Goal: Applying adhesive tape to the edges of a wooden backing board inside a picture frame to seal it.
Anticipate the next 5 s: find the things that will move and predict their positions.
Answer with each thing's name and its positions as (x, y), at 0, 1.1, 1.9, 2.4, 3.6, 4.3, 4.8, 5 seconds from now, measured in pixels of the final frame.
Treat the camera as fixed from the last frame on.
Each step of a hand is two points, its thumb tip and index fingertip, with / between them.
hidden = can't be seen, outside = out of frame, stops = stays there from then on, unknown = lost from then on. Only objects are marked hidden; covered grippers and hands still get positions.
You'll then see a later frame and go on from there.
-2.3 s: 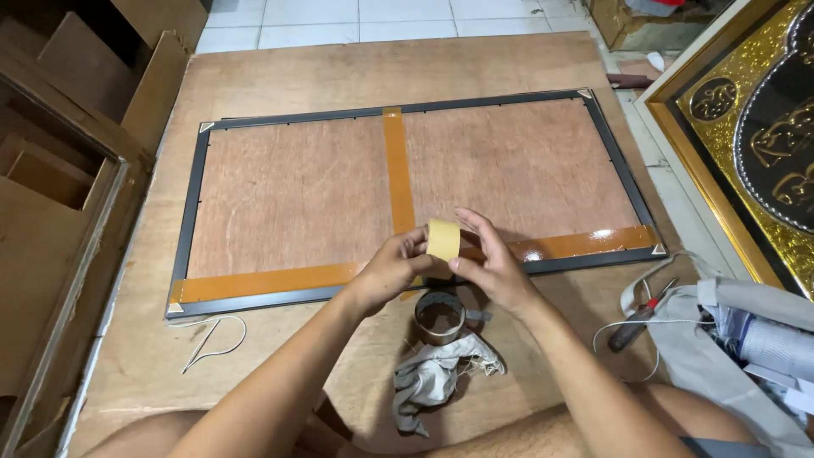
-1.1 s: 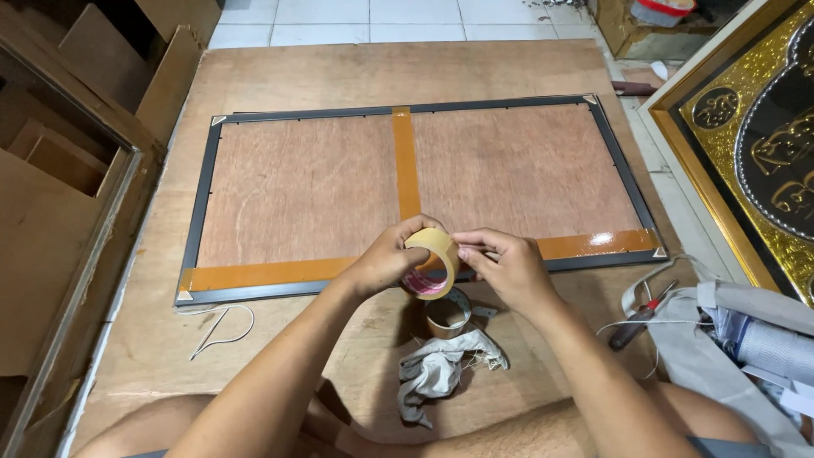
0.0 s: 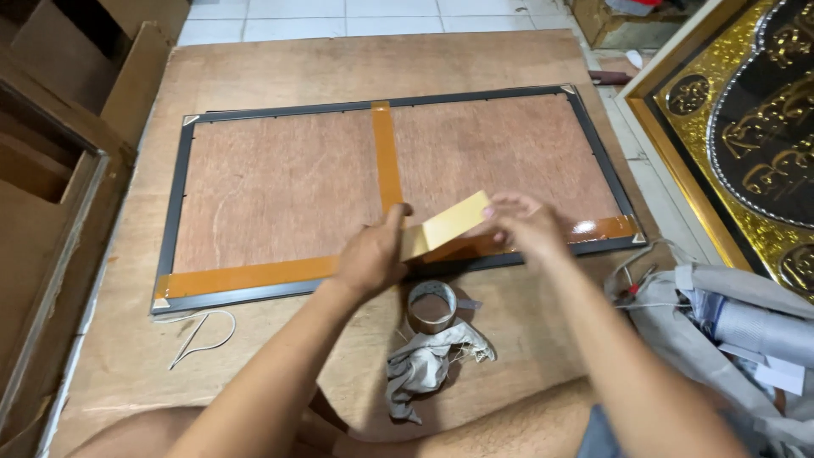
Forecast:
yellow tape roll: (410, 243) (405, 246) (406, 251) (405, 254) stops
left hand: (398, 263)/(406, 217) (414, 258)/(410, 255) (417, 268)/(411, 260) (412, 265)/(409, 254) (411, 266)/(407, 254) (406, 265)/(409, 259) (402, 262)/(404, 262) (401, 263)/(403, 265)
right hand: (488, 217)/(494, 197) (642, 240)/(647, 242) (642, 238)/(648, 242) (641, 236)/(646, 239) (648, 244)/(649, 237) (502, 253)/(499, 214) (462, 291)/(450, 247) (460, 293)/(452, 247)

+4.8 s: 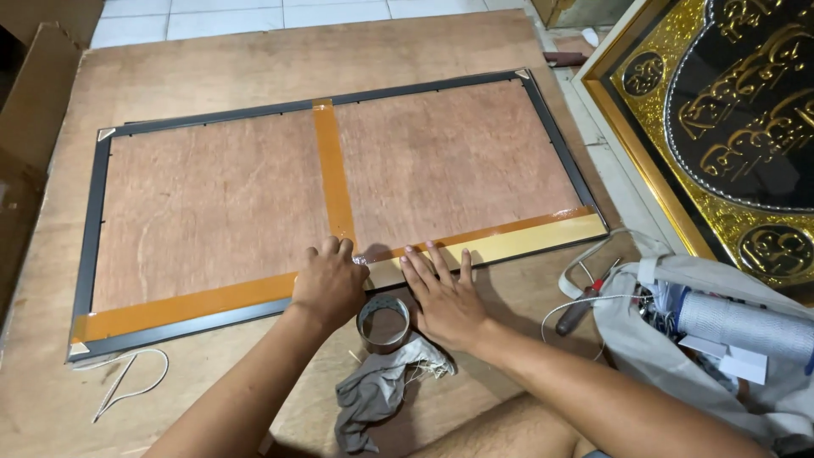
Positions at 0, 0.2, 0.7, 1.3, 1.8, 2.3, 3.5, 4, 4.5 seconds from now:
yellow tape roll: (356, 277) (355, 279) (312, 283) (316, 281) outside outside outside outside outside
left hand: (352, 282)/(356, 280) (351, 282)/(355, 283) (358, 281)/(355, 282) (323, 296)/(334, 250) (37, 384)/(6, 321) outside outside (11, 366)/outside (11, 369)/outside
right hand: (419, 307)/(403, 259) (418, 308)/(406, 259) (453, 297)/(465, 250) (423, 331)/(392, 281) (382, 284)/(382, 278) (152, 337)/(158, 332) (149, 440)/(189, 438) (127, 437)/(165, 435) (86, 424)/(88, 364)

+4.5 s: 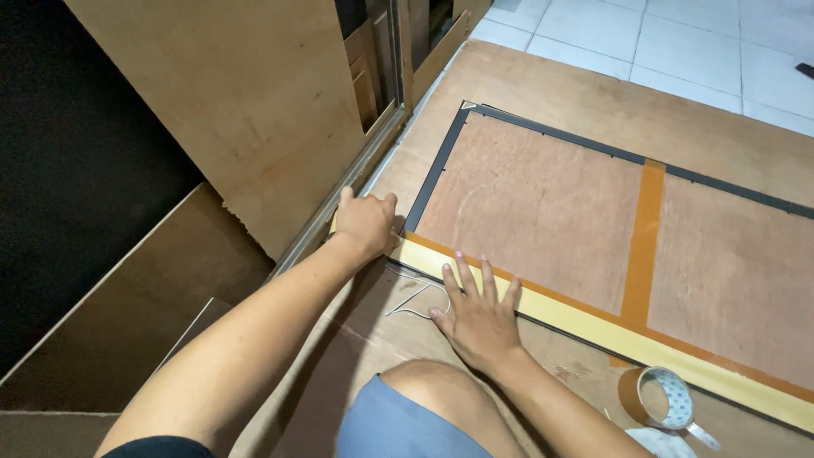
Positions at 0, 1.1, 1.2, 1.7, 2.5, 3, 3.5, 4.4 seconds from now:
thin brown tape roll: (658, 398) (658, 398) (658, 398) (658, 398) (673, 398) (685, 399) (663, 411) (663, 411)
small metal cutter blade: (703, 436) (703, 436) (703, 436) hidden hidden (702, 426) (725, 380) (377, 237)
left hand: (394, 240)/(385, 210) (393, 234)/(386, 210) (396, 231)/(385, 202) (383, 221)/(378, 210) (493, 252)/(487, 224) (674, 448)/(685, 425) (483, 291)/(491, 267) (419, 287)/(420, 257)
right hand: (435, 310)/(447, 271) (409, 275)/(409, 255) (398, 266)/(403, 254) (402, 272)/(395, 252) (603, 372)/(598, 353) (700, 441)/(692, 420) (723, 392)/(731, 383) (391, 233)/(378, 235)

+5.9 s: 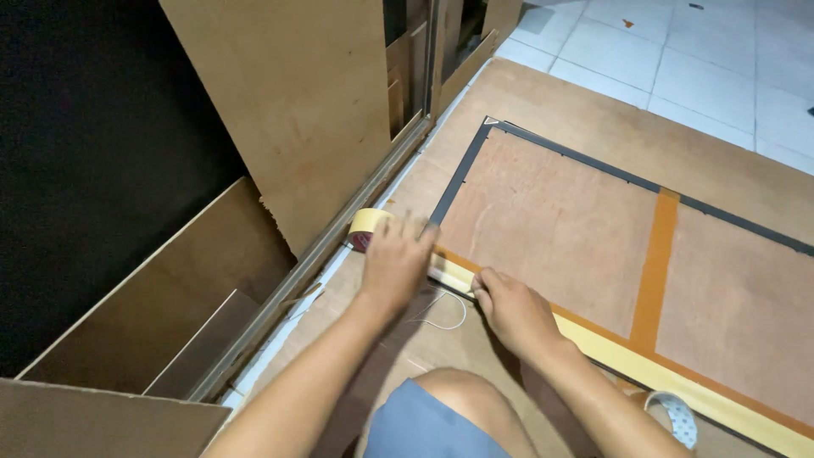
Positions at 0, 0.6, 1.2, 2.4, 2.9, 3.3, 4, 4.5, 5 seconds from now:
yellow tape roll: (370, 230) (422, 215) (559, 399) (548, 398) stops
light grey cloth rag: outside outside outside (703, 442) outside (692, 439) (621, 403) (475, 280) (713, 408)
small metal cutter blade: (472, 291) (505, 331) hidden hidden hidden hidden hidden hidden hidden
left hand: (431, 243)/(437, 230) (433, 230)/(417, 224) (602, 434)/(591, 406) (662, 411)/(643, 377) (640, 403)/(619, 361) (599, 358)/(568, 331) (447, 289)/(425, 247) (416, 277)/(417, 261) (420, 282)/(419, 265)
right hand: (477, 296)/(479, 291) (513, 339)/(515, 334) outside (648, 414)/(646, 387) (740, 454)/(723, 420) (688, 433)/(653, 378) (594, 362)/(554, 336) (467, 298)/(433, 276) (703, 426)/(657, 390)

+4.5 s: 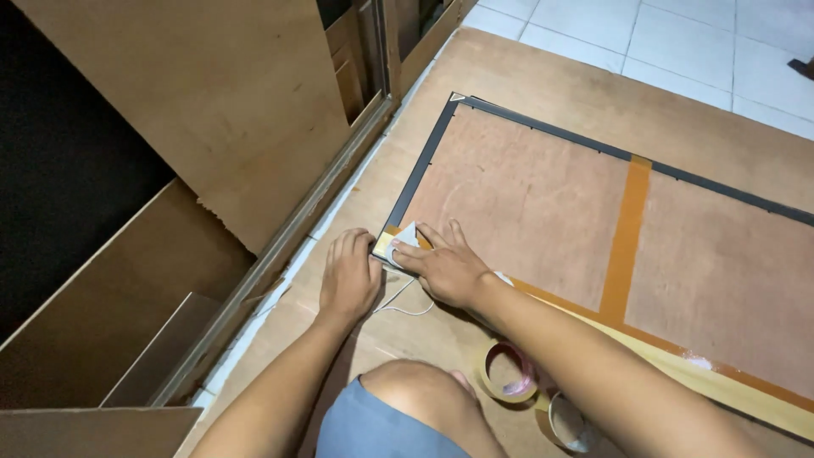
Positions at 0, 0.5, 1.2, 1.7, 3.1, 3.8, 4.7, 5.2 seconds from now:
light grey cloth rag: (439, 257) (677, 374) (481, 270) (459, 260) (465, 261) (577, 311) (545, 288) outside
left hand: (373, 259)/(374, 242) (378, 264)/(377, 246) (370, 259)/(367, 250) (362, 255)/(362, 251) (364, 253)/(364, 247) (380, 261)/(387, 246) (397, 262)/(403, 243) (439, 280)/(437, 265)
right hand: (427, 278)/(392, 257) (660, 388)/(618, 355) (460, 283)/(433, 265) (388, 262)/(376, 241) (391, 259)/(378, 237) (475, 291)/(462, 279) (476, 285)/(463, 274) (721, 423)/(720, 389)

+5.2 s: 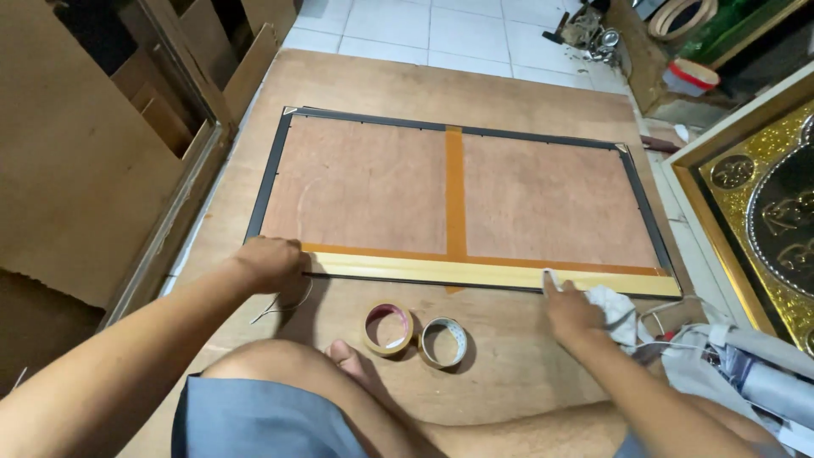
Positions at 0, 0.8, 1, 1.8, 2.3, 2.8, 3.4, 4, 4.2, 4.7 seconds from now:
light grey cloth rag: (608, 312) (611, 335) (568, 321) (616, 314) (646, 332) (651, 341) (655, 336) (654, 344) (651, 340) (670, 326)
left hand: (303, 276)/(300, 264) (474, 303)/(466, 275) (484, 303)/(474, 273) (554, 317)/(546, 281) (590, 314)/(582, 275) stops
right hand: (552, 302)/(547, 277) (585, 301)/(581, 281) (509, 296)/(500, 276) (581, 304)/(572, 289) (646, 313)/(645, 290) (667, 308)/(666, 292) (677, 304)/(683, 283) (667, 320)/(674, 298) (668, 311)/(687, 303) (678, 295)/(691, 277)

